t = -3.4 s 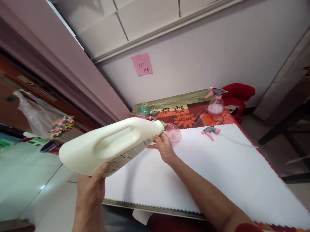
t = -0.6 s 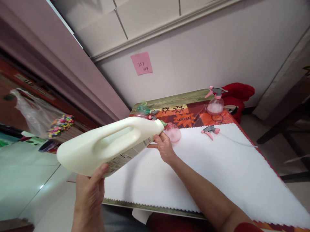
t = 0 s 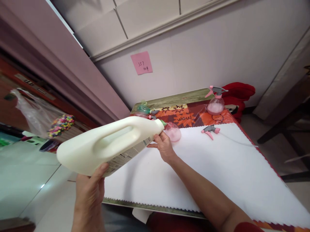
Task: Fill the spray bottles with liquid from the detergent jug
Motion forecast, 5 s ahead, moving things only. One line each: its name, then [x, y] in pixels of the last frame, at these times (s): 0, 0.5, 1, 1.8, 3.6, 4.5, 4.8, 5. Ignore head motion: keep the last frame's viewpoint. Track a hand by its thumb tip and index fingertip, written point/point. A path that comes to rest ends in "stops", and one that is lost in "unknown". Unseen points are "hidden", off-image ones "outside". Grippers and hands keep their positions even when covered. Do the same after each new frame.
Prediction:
white detergent jug: [110, 146] [111, 146] [111, 146] [111, 145] [115, 146] [119, 148] stops
pink and grey spray head with tube: [211, 130] [211, 130] [211, 130] [211, 130] [211, 130] [210, 129] [196, 110] [182, 91]
left hand: [108, 161]/[99, 148] [109, 160]/[97, 146] [109, 160]/[99, 146] [110, 160]/[98, 145] [124, 167]/[130, 166] [159, 155]/[158, 152] [171, 142]/[159, 133] [180, 141]/[163, 129]
right hand: [154, 134]/[152, 131] [154, 134]/[152, 131] [154, 134]/[152, 131] [154, 134]/[153, 131] [112, 157]/[125, 137] [214, 131]/[215, 132] unknown

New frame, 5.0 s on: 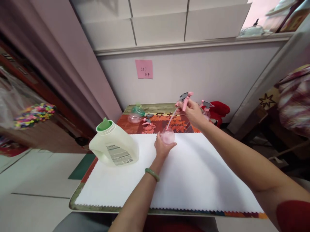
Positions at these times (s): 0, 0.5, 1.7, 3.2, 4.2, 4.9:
pink spray bottle: [168, 136] [168, 136] [170, 152] [166, 153] [165, 151] [163, 149]
pink and grey spray head with tube: [184, 99] hidden [183, 120] [172, 120] stops
left hand: [175, 143]/[160, 132] [176, 145]/[161, 132] [158, 146]/[181, 155] [163, 163]/[165, 147] [160, 159]/[169, 150] [165, 158]/[161, 147]

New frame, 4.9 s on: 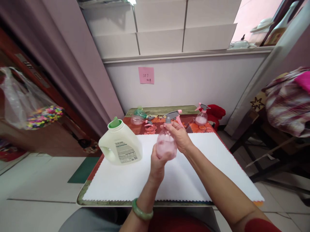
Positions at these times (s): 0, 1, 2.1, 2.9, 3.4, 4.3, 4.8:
pink spray bottle: [166, 144] [166, 151] [172, 150] [207, 127] [207, 130] stops
pink and grey spray head with tube: [172, 117] [179, 123] [177, 131] [211, 116] stops
pink spray bottle with trigger: [139, 121] [139, 121] [139, 121] [139, 121] [139, 121] [133, 120] [155, 141]
left hand: [169, 150]/[164, 142] [155, 147]/[170, 145] [163, 144]/[173, 145] [172, 150]/[170, 149] [169, 155]/[169, 152] [168, 157]/[168, 152] [143, 143]/[154, 144]
right hand: [166, 124]/[167, 126] [163, 127]/[164, 131] [168, 158]/[173, 142] [202, 128]/[212, 124] [189, 133]/[193, 127] [142, 122]/[144, 121] [170, 131]/[167, 130]

